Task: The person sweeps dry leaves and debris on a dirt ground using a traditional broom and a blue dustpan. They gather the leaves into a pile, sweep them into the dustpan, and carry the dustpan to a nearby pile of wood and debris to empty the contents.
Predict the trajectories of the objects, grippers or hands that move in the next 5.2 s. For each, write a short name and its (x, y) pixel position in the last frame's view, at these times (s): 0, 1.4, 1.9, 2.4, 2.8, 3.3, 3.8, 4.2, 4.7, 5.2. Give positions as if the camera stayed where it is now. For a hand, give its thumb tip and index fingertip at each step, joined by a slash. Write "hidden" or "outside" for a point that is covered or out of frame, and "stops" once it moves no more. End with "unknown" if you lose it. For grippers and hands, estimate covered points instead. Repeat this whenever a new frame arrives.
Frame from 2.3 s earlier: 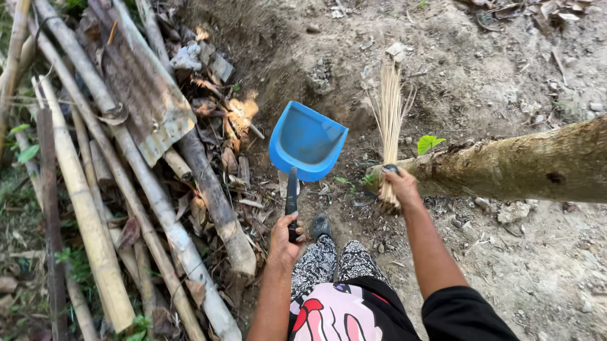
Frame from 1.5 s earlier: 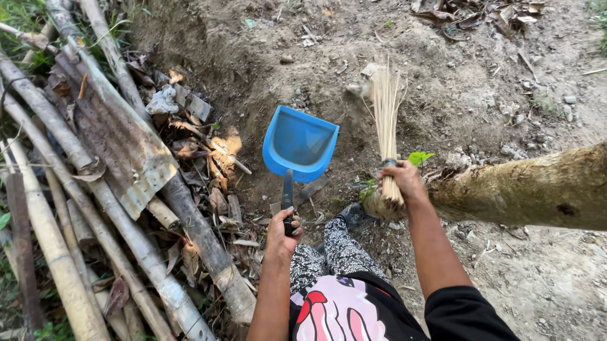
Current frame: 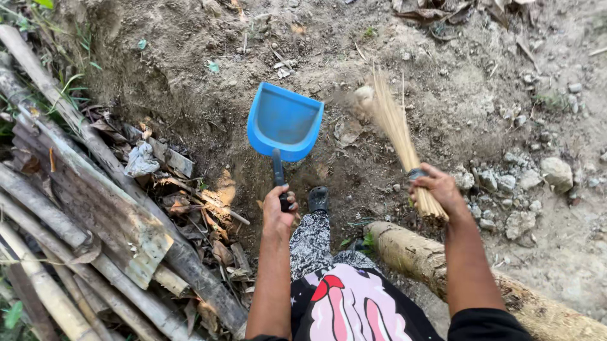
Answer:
blue dustpan with black handle: (284, 126) (323, 69) (371, 36) outside outside outside outside outside outside outside
stick broom: (403, 150) (469, 87) (481, 38) (493, 34) outside outside outside outside outside outside
left hand: (285, 185)/(285, 188) (312, 129)/(309, 132) (355, 95)/(349, 97) (379, 62)/(374, 66) (364, 54)/(359, 58) (347, 34)/(342, 37) outside outside outside outside
right hand: (416, 179)/(418, 161) (463, 128)/(479, 109) (483, 63)/(493, 49) (502, 50)/(500, 43) (485, 21)/(481, 24) (454, 6)/(451, 11) outside outside outside outside

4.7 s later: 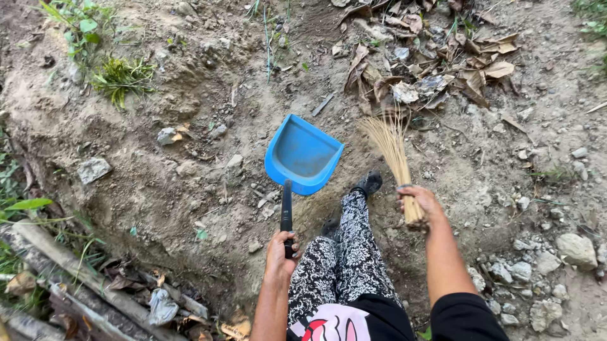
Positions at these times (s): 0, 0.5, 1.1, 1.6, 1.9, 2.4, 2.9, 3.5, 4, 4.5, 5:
blue dustpan with black handle: (302, 159) (330, 112) (354, 76) (373, 64) (375, 63) (345, 41) (303, 15) outside outside outside outside
stick broom: (398, 168) (396, 131) (466, 114) (494, 84) (448, 98) (433, 59) (429, 18) (395, 6) (355, 31) outside outside
pile of dry leaves: (429, 66) (429, 66) (429, 66) outside outside outside outside outside outside outside outside
left hand: (292, 233)/(289, 232) (316, 181)/(312, 182) (336, 144)/(335, 147) (346, 134)/(343, 136) (345, 124)/(344, 127) (318, 97)/(317, 101) (286, 72)/(285, 75) (271, 56)/(268, 58) (268, 54)/(267, 55) (278, 41)/(279, 44) (289, 13)/(287, 16)
right hand: (398, 189)/(396, 189) (410, 154)/(406, 152) (480, 138)/(472, 132) (495, 120)/(497, 106) (455, 114)/(451, 115) (438, 91)/(443, 83) (416, 48)/(424, 42) (389, 34)/(394, 33) (358, 37)/(358, 42) (369, 6)/(372, 0) outside

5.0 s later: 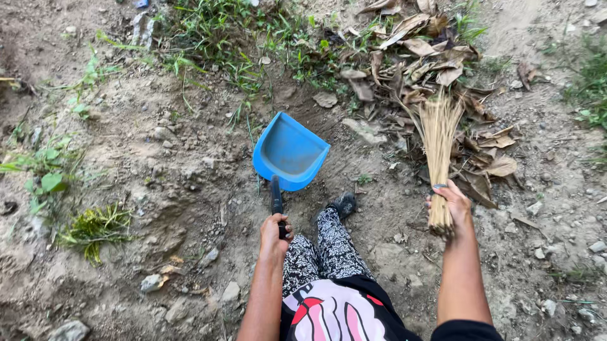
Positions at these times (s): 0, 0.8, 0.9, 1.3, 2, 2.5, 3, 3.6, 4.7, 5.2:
blue dustpan with black handle: (289, 155) (301, 107) (304, 103) (300, 83) (278, 38) (289, 42) (299, 37) (297, 36) (270, 8) outside
stick broom: (438, 163) (412, 138) (415, 136) (402, 104) (387, 103) (343, 108) (391, 117) (349, 85) (356, 34) (338, 32)
pile of dry leaves: (436, 99) (444, 78) (447, 74) (436, 54) (421, 46) (426, 57) (429, 49) (450, 99) stops
left hand: (283, 216)/(281, 217) (287, 169)/(284, 170) (286, 164)/(283, 165) (274, 133)/(275, 136) (248, 84)/(249, 87) (254, 82)/(251, 83) (257, 78)/(258, 79) (255, 72)/(253, 75) (245, 55)/(244, 58) (247, 39)/(244, 41)
right hand: (435, 187)/(433, 177) (414, 157)/(411, 155) (417, 155)/(415, 152) (393, 136)/(400, 125) (375, 120)/(382, 117) (345, 121)/(346, 119) (376, 132)/(383, 131) (345, 99)/(355, 100) (347, 49)/(362, 51) (347, 39)/(351, 43)

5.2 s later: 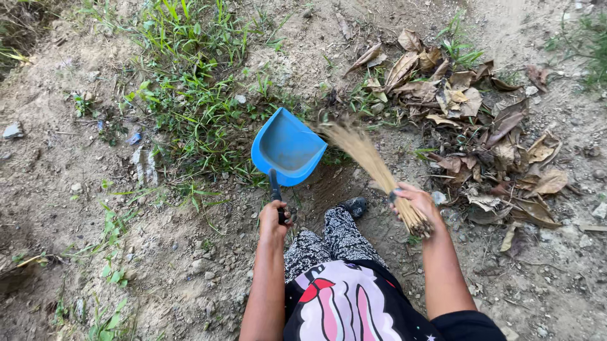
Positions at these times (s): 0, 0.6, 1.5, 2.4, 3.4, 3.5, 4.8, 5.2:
blue dustpan with black handle: (287, 152) (274, 135) (222, 151) (263, 143) (298, 133) (301, 132) (298, 103) (299, 88)
stick broom: (379, 177) (373, 164) (319, 193) (353, 191) (401, 162) (387, 165) (442, 113) (369, 112)
pile of dry leaves: (469, 128) (469, 128) (469, 128) (469, 128) (469, 128) (469, 128) (485, 104) (472, 85)
left hand: (282, 203)/(279, 204) (267, 183)/(268, 186) (224, 203)/(220, 203) (243, 198)/(243, 198) (286, 185)/(281, 186) (288, 183)/(284, 184) (288, 159)/(284, 160) (281, 138)/(278, 138)
right hand: (398, 190)/(395, 180) (400, 185)/(395, 173) (331, 211)/(333, 200) (355, 211)/(365, 202) (406, 187)/(408, 171) (398, 187)/(399, 174) (434, 138)/(444, 127) (381, 125)/(381, 123)

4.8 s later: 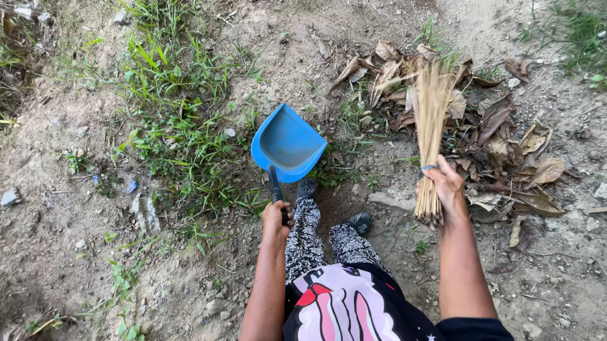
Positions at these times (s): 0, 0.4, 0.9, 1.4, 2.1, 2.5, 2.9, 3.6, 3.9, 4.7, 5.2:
blue dustpan with black handle: (287, 148) (285, 132) (278, 110) (305, 97) (293, 93) (291, 85) (333, 77) (326, 70) (338, 55) (335, 35) (318, 13)
stick broom: (430, 144) (358, 148) (371, 135) (438, 136) (330, 90) (400, 123) (457, 122) (412, 118) (454, 91) (441, 92) (420, 47)
pile of dry leaves: (469, 131) (454, 113) (446, 95) (460, 99) (460, 92) (467, 88) (484, 85) (489, 83) (496, 76) (496, 64) (472, 21)
left hand: (286, 204)/(281, 205) (275, 184)/(272, 185) (269, 160)/(266, 160) (279, 146)/(275, 145) (266, 140)/(262, 138) (271, 131)/(270, 132) (300, 124)/(299, 126) (306, 117)/(301, 116) (312, 105)/(307, 104) (310, 81)/(305, 82) (286, 56)/(286, 58)
right hand: (425, 171)/(433, 156) (371, 161)/(372, 156) (378, 160)/(385, 150) (433, 157)/(438, 153) (335, 113)/(340, 107) (401, 141)/(404, 140) (450, 139)/(459, 138) (414, 132)/(423, 129) (444, 113)/(455, 109) (441, 107)/(451, 103) (404, 73)/(422, 67)

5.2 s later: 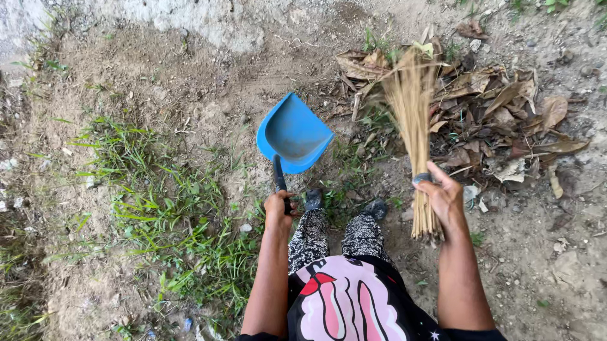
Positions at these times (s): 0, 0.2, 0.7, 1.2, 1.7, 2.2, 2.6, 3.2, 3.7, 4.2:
blue dustpan with black handle: (293, 138) (283, 135) (272, 128) (267, 137) (254, 136) (245, 141) (252, 130) (278, 115) (301, 83) (319, 48)
stick broom: (418, 147) (443, 122) (377, 149) (354, 146) (381, 137) (333, 134) (327, 123) (417, 113) (358, 66) (470, 53)
pile of dry leaves: (460, 112) (457, 108) (449, 113) (437, 105) (432, 96) (417, 88) (417, 88) (465, 86) (483, 50) (508, 31)
left hand: (287, 193)/(287, 194) (280, 186)/(278, 188) (264, 183)/(262, 184) (258, 187)/(259, 188) (250, 189)/(248, 190) (242, 194)/(239, 195) (245, 185)/(243, 187) (260, 168)/(260, 170) (276, 136)/(274, 139) (291, 103)/(290, 106)
right hand: (418, 183)/(429, 162) (427, 167)/(446, 145) (384, 174)/(389, 164) (368, 172)/(372, 158) (376, 165)/(384, 148) (344, 151)/(352, 143) (333, 150)/(339, 137) (412, 136)/(427, 132) (367, 85)/(373, 83) (463, 75)/(477, 70)

